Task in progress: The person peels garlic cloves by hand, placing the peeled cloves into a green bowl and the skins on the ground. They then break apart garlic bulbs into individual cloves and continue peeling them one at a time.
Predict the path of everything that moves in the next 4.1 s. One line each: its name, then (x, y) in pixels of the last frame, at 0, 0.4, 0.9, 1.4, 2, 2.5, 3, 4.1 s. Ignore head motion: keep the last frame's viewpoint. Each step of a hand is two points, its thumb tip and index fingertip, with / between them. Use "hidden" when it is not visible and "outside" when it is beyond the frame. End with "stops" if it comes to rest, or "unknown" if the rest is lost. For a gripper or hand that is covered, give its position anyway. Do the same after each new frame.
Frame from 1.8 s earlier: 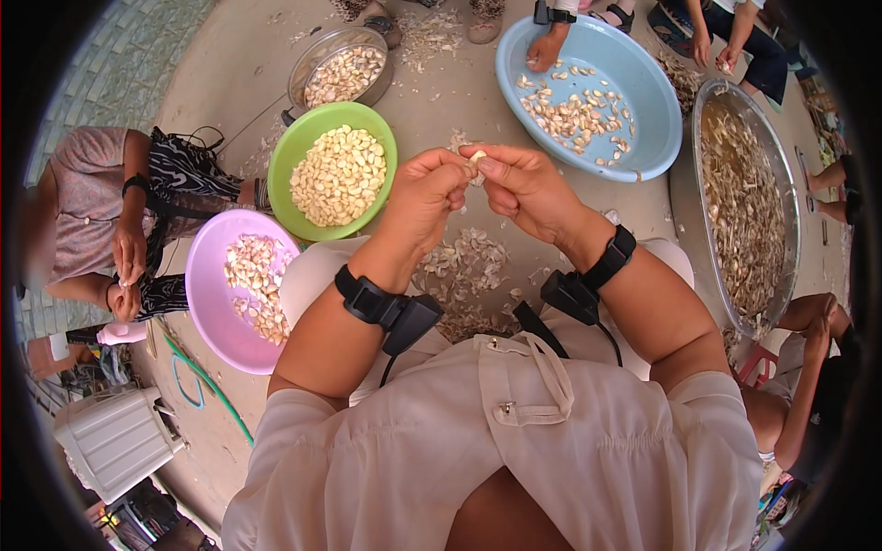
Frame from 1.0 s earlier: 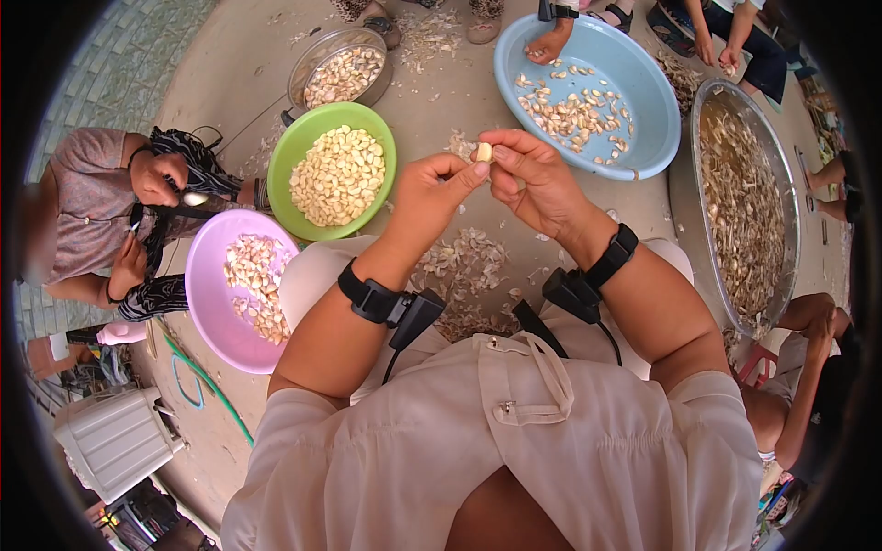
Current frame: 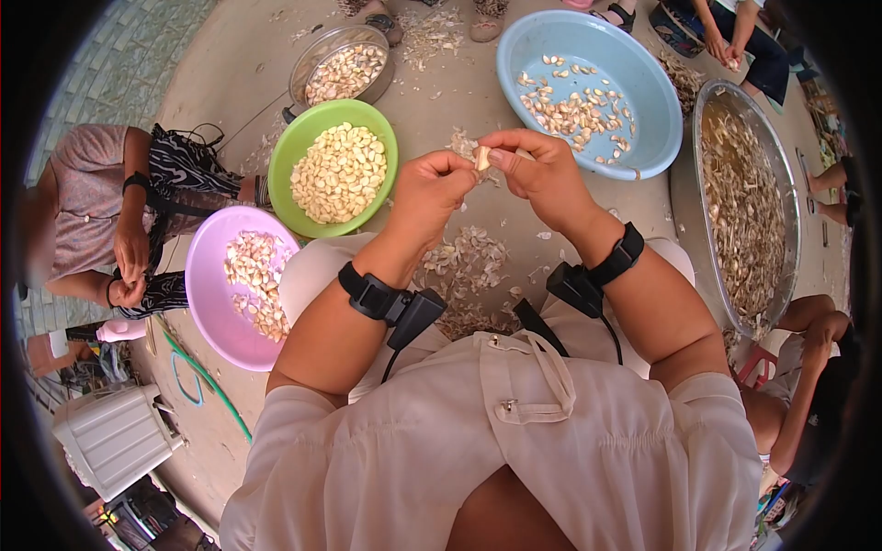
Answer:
small garlic clove: (482, 157) (482, 158) (496, 139) (521, 142) (516, 166) (512, 163) hidden (535, 150)
large garlic clove: hidden hidden hidden (446, 194) (474, 160) (483, 164) (482, 182) (496, 146)
left hand: (476, 175)/(476, 173) (477, 177)/(481, 171) (500, 204)/(498, 198) (465, 152)/(482, 164) (438, 136)/(458, 144) (476, 166)/(476, 171) (473, 182)/(473, 185) (471, 153)/(473, 168)
right hand: (493, 162)/(484, 151) (494, 160)/(477, 153) (512, 127)/(488, 139) (527, 125)/(510, 122) (478, 174)/(468, 154) (491, 176)/(488, 148) (493, 196)/(490, 176) (507, 142)/(488, 131)

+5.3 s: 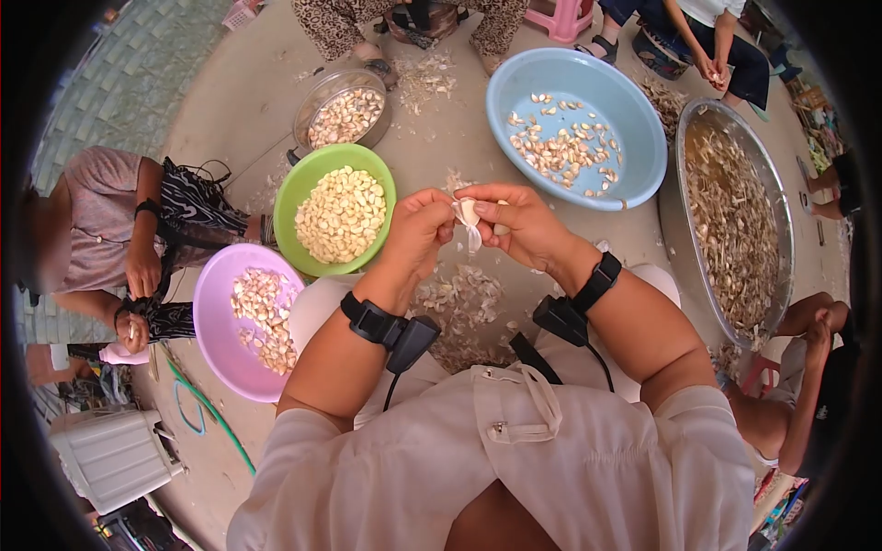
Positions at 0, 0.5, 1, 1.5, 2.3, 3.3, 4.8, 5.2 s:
small garlic clove: hidden (509, 196) (507, 199) (498, 203) (497, 229) (498, 194) (476, 217) (491, 223)
peeled garlic clove: hidden hidden hidden hidden hidden (513, 211) (492, 232) (496, 207)
large garlic clove: (467, 211) (471, 195) (471, 204) (470, 203) (466, 213) (493, 182) (469, 203) (471, 198)
left hand: (450, 208)/(451, 209) (460, 204)/(465, 204) (461, 216)/(461, 215) (456, 218)/(458, 219) (451, 218)/(453, 216) (479, 253)/(475, 251) (447, 183)/(456, 201) (425, 186)/(459, 184)
right hand: (478, 204)/(459, 197) (483, 195)/(467, 179) (475, 199)/(466, 191) (466, 204)/(458, 198) (478, 196)/(457, 204) (508, 164)/(485, 169) (480, 191)/(454, 189) (497, 173)/(463, 179)

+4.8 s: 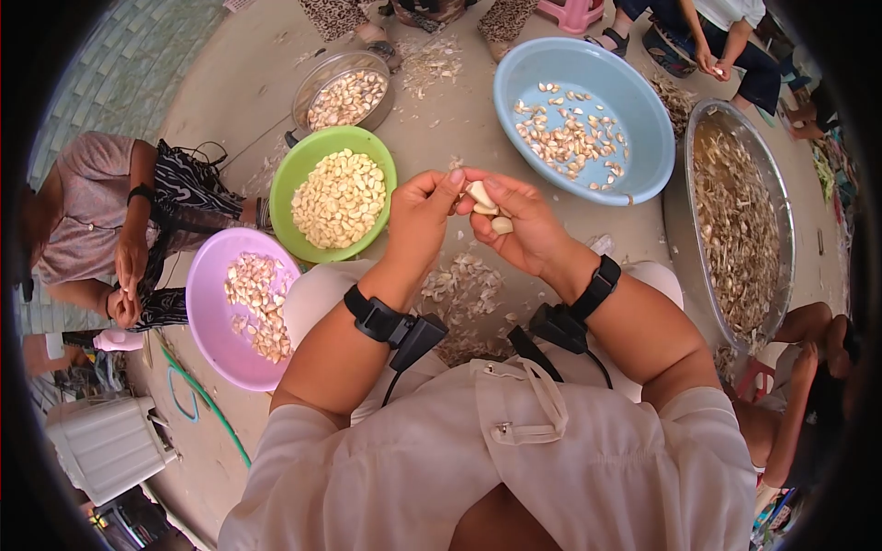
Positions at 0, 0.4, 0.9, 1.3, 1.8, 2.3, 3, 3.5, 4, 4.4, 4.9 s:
small garlic clove: (485, 208) (500, 214) (491, 211) (482, 224) (338, 165) hidden hidden hidden hidden hidden hidden
peeled garlic clove: (502, 225) (506, 198) (478, 191) (479, 208) (332, 152) hidden hidden hidden hidden hidden hidden
large garlic clove: (478, 193) (480, 187) (473, 206) (471, 217) (326, 161) hidden hidden hidden hidden hidden hidden
left hand: (456, 171)/(464, 190) (431, 172)/(467, 172) (444, 179)/(482, 169) (465, 184)/(483, 182) (317, 129)/(326, 128) (236, 282)/(243, 281) (308, 314)/(299, 311) (312, 333)/(306, 333) (305, 339)/(302, 337) (270, 334)/(269, 332) (371, 230)/(379, 211)
right hand: (491, 181)/(462, 177) (508, 162)/(473, 166) (510, 165)/(472, 152) (511, 169)/(479, 142) (531, 144)/(499, 129) (523, 148)/(500, 134) (503, 163)/(487, 149) (510, 165)/(490, 153) (518, 162)/(497, 150) (522, 161)/(502, 149) (475, 220)/(453, 184)

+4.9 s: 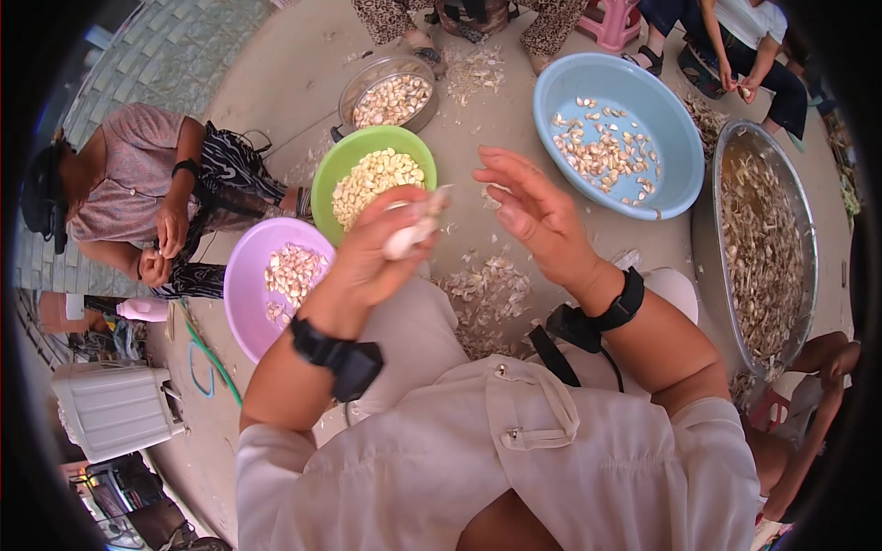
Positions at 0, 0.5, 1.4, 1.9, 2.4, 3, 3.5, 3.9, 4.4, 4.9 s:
handful of unpeeled garlic cloves: (411, 234) (505, 201) (499, 222) (495, 224) (490, 223) (487, 228) (495, 230) (483, 223) (492, 222) (490, 218)
plump garlic clove: hidden hidden (529, 175) (524, 181) (524, 182) (516, 198) (526, 184) (536, 175) (522, 191) (529, 183)
left hand: (414, 206)/(422, 191) (496, 167)/(517, 169) (512, 194)/(513, 186) (515, 191)/(516, 194) (512, 192)/(517, 194) (508, 201)/(510, 203) (517, 205)/(517, 208) (511, 198)/(511, 198) (513, 196)/(512, 194) (508, 186)/(509, 189)
right hand: (507, 201)/(489, 170) (532, 185)/(522, 172) (538, 181)/(534, 163) (528, 190)/(524, 172) (532, 192)/(528, 175) (526, 205)/(520, 190) (534, 185)/(523, 169) (539, 181)/(532, 164) (527, 196)/(517, 180) (537, 185)/(525, 168)

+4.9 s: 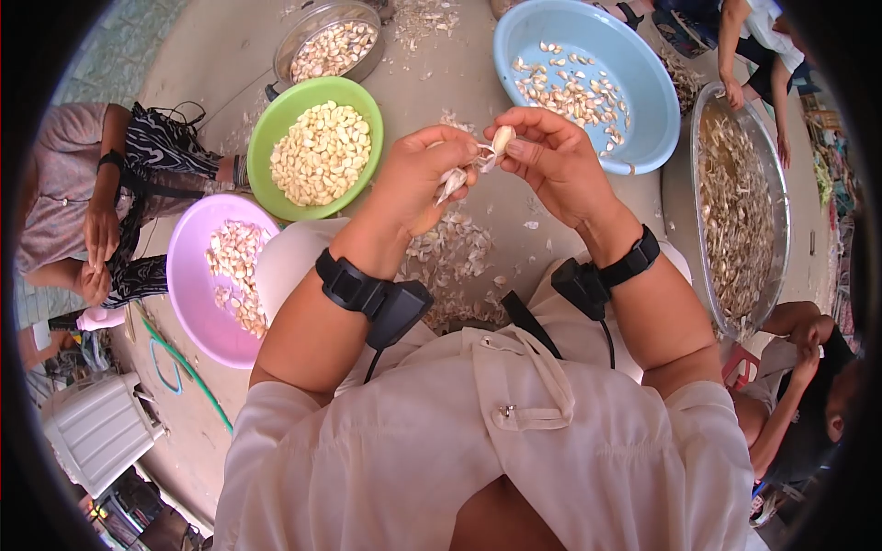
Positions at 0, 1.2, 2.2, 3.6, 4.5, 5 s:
handful of unpeeled garlic cloves: (452, 182) (454, 190) (454, 189) (461, 217) (456, 184) (457, 185)
plump garlic clove: (502, 138) (496, 150) (500, 138) (507, 160) hidden hidden
left hand: (475, 143)/(476, 145) (484, 155)/(484, 153) (477, 151)/(474, 151) (496, 180)/(503, 182) (458, 135)/(476, 145) (460, 137)/(479, 148)
right hand: (513, 141)/(497, 120) (497, 168)/(488, 140) (506, 143)/(500, 122) (519, 145)/(497, 150) (477, 209)/(481, 179) (502, 148)/(502, 148)

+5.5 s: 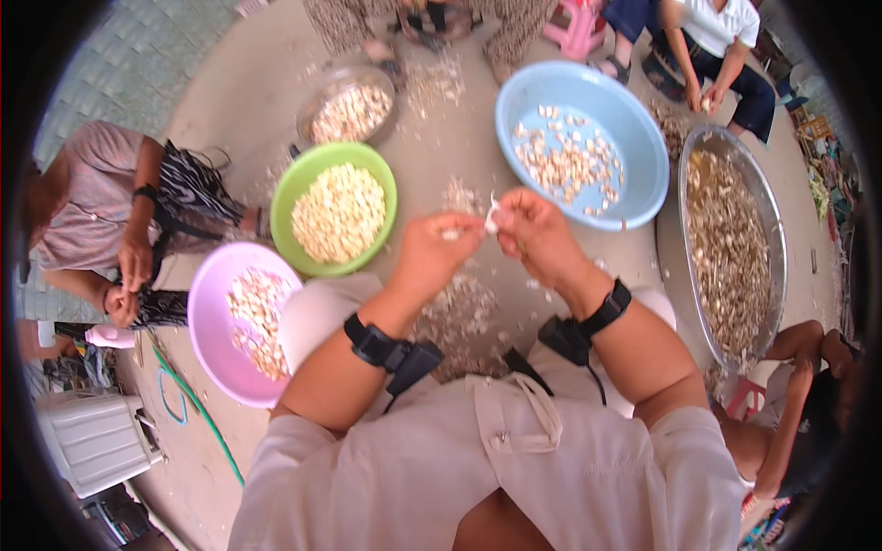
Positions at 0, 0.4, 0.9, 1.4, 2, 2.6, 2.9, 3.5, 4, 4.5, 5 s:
handful of unpeeled garlic cloves: (452, 234) (444, 248) (459, 292) (462, 271) (447, 258) stops
slender garlic clove: (492, 218) (486, 236) (506, 256) (495, 231) (487, 220) (480, 227) (489, 215) (482, 230) (490, 227) (483, 234) (484, 236)
left hand: (481, 234)/(479, 229) (477, 247)/(479, 241) (493, 269)/(495, 262) (485, 240)/(485, 239) (473, 224)/(479, 227) (470, 231)/(470, 231) (476, 227)/(478, 229) (473, 232)/(473, 235) (478, 227)/(477, 229) (474, 237)/(476, 239) (475, 238)/(475, 237)
right hand: (498, 213)/(501, 214) (495, 229)/(498, 231) (513, 250)/(495, 241) (497, 243)/(486, 226) (494, 232)/(483, 216) (487, 238)/(477, 219) (490, 225)/(478, 211) (492, 236)/(485, 221) (491, 242)/(489, 223) (497, 242)/(489, 228) (501, 243)/(503, 241)

